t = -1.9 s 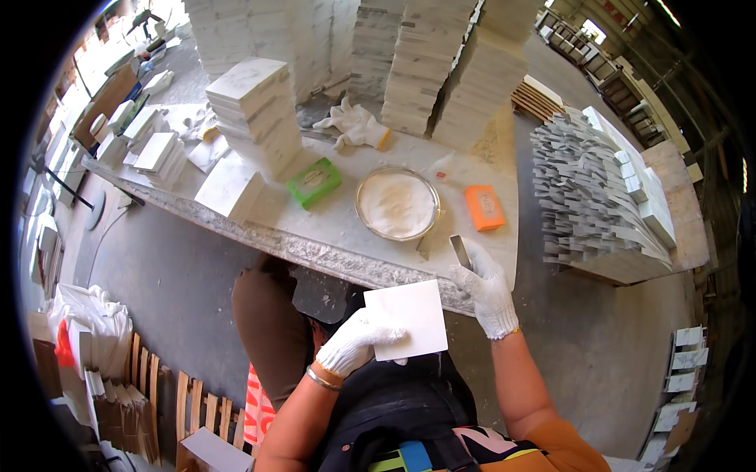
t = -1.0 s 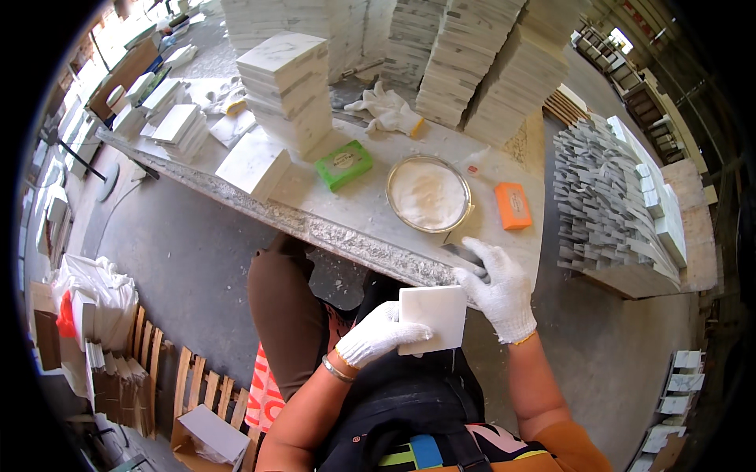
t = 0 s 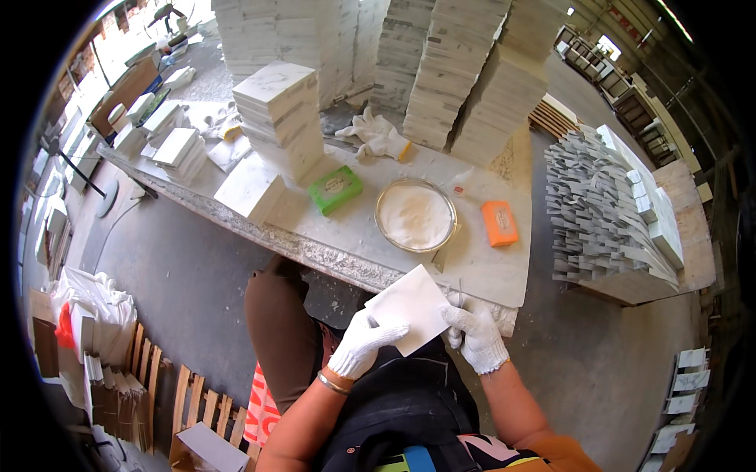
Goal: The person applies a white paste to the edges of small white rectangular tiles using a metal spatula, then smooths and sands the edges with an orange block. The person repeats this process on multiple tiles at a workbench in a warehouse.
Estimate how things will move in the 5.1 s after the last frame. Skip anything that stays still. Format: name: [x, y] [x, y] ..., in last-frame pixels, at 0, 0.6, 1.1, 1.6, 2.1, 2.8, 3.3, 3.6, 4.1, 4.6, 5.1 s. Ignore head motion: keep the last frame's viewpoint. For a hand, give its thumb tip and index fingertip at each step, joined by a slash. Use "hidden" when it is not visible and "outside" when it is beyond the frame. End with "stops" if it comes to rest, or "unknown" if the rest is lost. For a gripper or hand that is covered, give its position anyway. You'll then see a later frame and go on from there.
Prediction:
white square marble tile: [410, 310] [398, 311] [386, 298] [384, 280] [386, 274] [388, 278] [390, 279] [390, 279] [390, 280] [389, 280] [389, 272]
narrow metal spatula blade: [461, 295] [446, 288] [439, 260] [433, 235] [431, 236] [422, 243] [420, 246] [424, 244] [426, 249] [447, 229] [452, 234]
left hand: [404, 322]/[408, 296] [393, 312]/[397, 295] [379, 301]/[382, 289] [378, 278]/[378, 265] [380, 273]/[381, 260] [382, 275]/[384, 264] [382, 277]/[388, 268] [383, 275]/[388, 265] [384, 278]/[388, 266] [383, 277]/[384, 263] [381, 274]/[384, 258]
right hand: [444, 308]/[444, 311] [448, 296]/[443, 276] [475, 290]/[473, 277] [451, 242]/[447, 236] [447, 243]/[441, 239] [441, 257]/[435, 247] [444, 260]/[438, 252] [445, 256]/[438, 248] [447, 260]/[440, 252] [461, 238]/[457, 232] [471, 198]/[489, 180]

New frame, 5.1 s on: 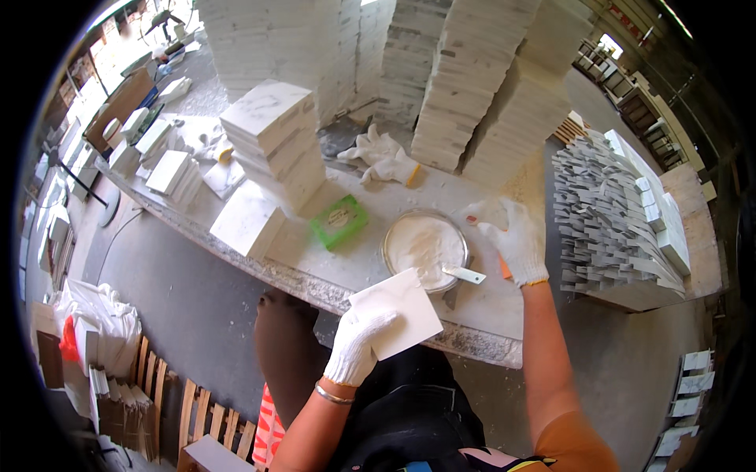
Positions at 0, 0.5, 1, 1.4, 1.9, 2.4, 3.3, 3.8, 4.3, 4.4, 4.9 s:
white square marble tile: [396, 313] [395, 316] [408, 328] [414, 337] [414, 337] [415, 336] [411, 331] [405, 317] [409, 311] [406, 310] [401, 302]
small translucent glue bottle: [476, 212] [482, 212] [484, 299] [478, 315] [479, 317] [478, 316] [508, 239] [473, 212] stops
left hand: [388, 316]/[391, 296] [391, 324]/[394, 303] [405, 337]/[405, 309] [411, 345]/[412, 318] [409, 345]/[411, 320] [410, 344]/[411, 319] [406, 338]/[408, 310] [402, 321]/[403, 295] [402, 314]/[406, 291] [400, 310]/[403, 289] [396, 300]/[399, 284]
right hand: [482, 225]/[500, 205] [475, 217]/[477, 208] [476, 319]/[474, 292] [474, 330]/[475, 307] [475, 329]/[475, 309] [472, 330]/[474, 308] [498, 253]/[500, 231] [466, 227]/[465, 213] [492, 263]/[498, 242] [474, 276]/[476, 260] [466, 268]/[456, 265]

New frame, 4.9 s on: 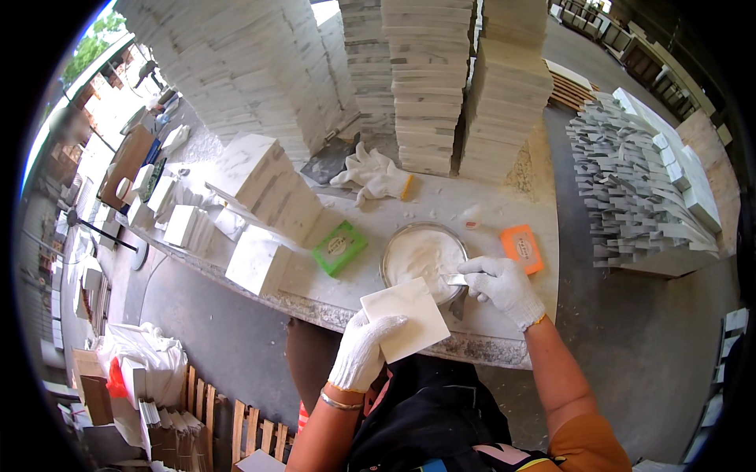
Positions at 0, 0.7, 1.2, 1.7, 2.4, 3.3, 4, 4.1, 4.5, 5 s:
white square marble tile: [405, 320] [406, 301] [432, 314] [530, 325] [536, 313] stops
narrow metal spatula blade: [459, 280] [467, 266] [477, 280] [577, 317] [551, 300] [546, 315] [544, 295] [545, 301] [538, 295] [544, 295]
left hand: [397, 320]/[403, 302] [406, 302]/[404, 280] [416, 316]/[413, 292] [522, 326]/[518, 313] [514, 354]/[516, 304] stops
right hand: [471, 276]/[462, 272] [487, 279]/[484, 264] [490, 297]/[488, 282] [581, 336]/[575, 322] [557, 308]/[551, 294] [553, 326]/[547, 311] [551, 304]/[543, 290] [551, 308]/[543, 295] [548, 302]/[538, 286] [551, 301]/[542, 289]

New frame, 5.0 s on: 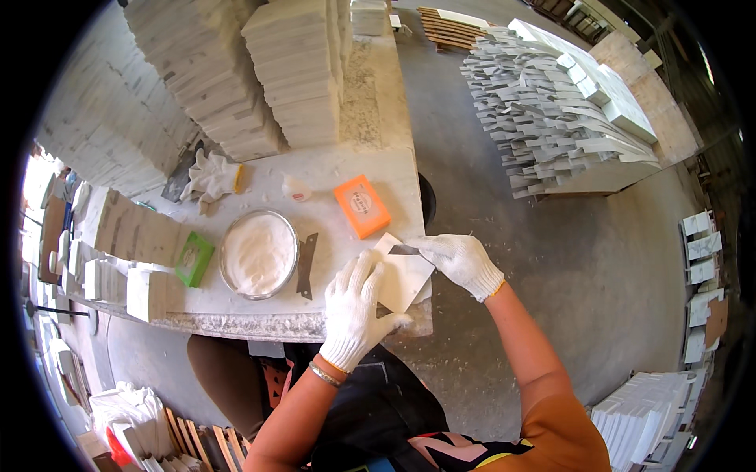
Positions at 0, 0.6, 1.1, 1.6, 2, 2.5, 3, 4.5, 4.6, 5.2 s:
white square marble tile: [397, 273] [396, 274] [392, 274] [392, 274] [394, 272] [383, 302] [315, 340] [306, 358] [306, 358] [313, 371]
narrow metal spatula blade: [406, 250] [438, 284] [426, 304] [466, 270] [446, 250] [436, 273] [382, 314] [399, 311] [398, 311] [363, 328]
left hand: [400, 321]/[381, 268] [403, 322]/[383, 265] [434, 336]/[417, 311] [373, 313]/[351, 283] [409, 306]/[375, 247] [399, 342]/[349, 282] [311, 354]/[309, 324] [298, 372]/[306, 331] [298, 372]/[306, 331] [310, 382]/[313, 342]
right hand: [426, 254]/[409, 243] [457, 294]/[445, 278] [430, 337]/[430, 294] [473, 289]/[464, 277] [437, 262]/[437, 263] [419, 293]/[413, 290] [346, 340]/[358, 311] [371, 328]/[376, 293] [371, 328]/[376, 294] [340, 344]/[340, 316]

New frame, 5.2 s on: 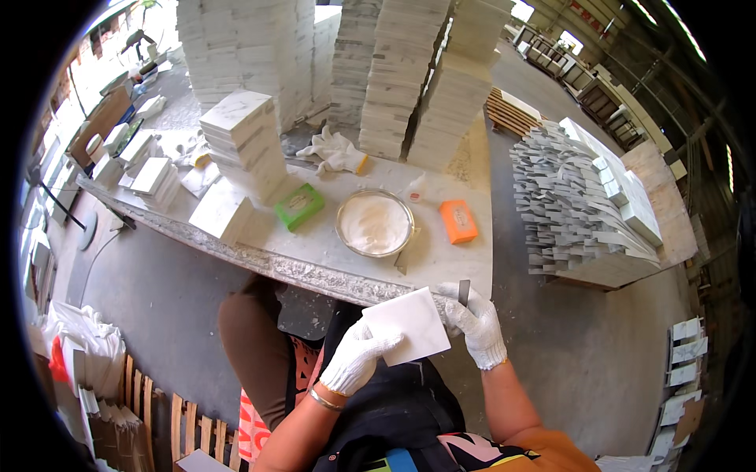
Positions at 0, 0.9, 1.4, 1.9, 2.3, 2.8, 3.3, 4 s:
white square marble tile: [406, 326] [389, 317] [357, 289] [356, 282] stops
narrow metal spatula blade: [463, 294] [432, 254] [396, 223] [384, 224] [385, 228] [382, 231] [380, 229] [381, 240]
left hand: [399, 336]/[400, 308] [384, 328]/[382, 301] [351, 299]/[350, 281] [349, 293]/[347, 278] stops
right hand: [448, 300]/[439, 287] [415, 268]/[412, 260] [412, 240]/[409, 229] [405, 233]/[400, 228] [401, 235]/[394, 234] [401, 240]/[395, 239] [402, 243]/[397, 234] [402, 249]/[397, 248]

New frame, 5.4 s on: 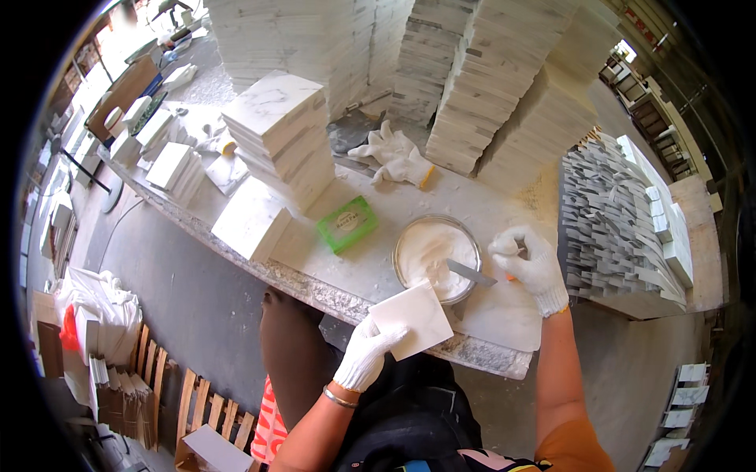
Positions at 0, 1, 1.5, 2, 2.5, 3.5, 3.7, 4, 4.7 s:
narrow metal spatula blade: [470, 273] [470, 273] [470, 273] [470, 273] [470, 273] [470, 273] [464, 271] [465, 271] [454, 281]
small translucent glue bottle: [504, 245] [476, 293] [476, 294] [476, 293] [491, 280] [485, 216] stops
right hand: [496, 258]/[499, 240] [471, 306]/[468, 289] [469, 306]/[468, 289] [470, 306]/[468, 290] [492, 295]/[488, 276] [503, 238]/[510, 219] [483, 279]/[486, 261] [477, 277]/[474, 265] [474, 291]/[468, 280]

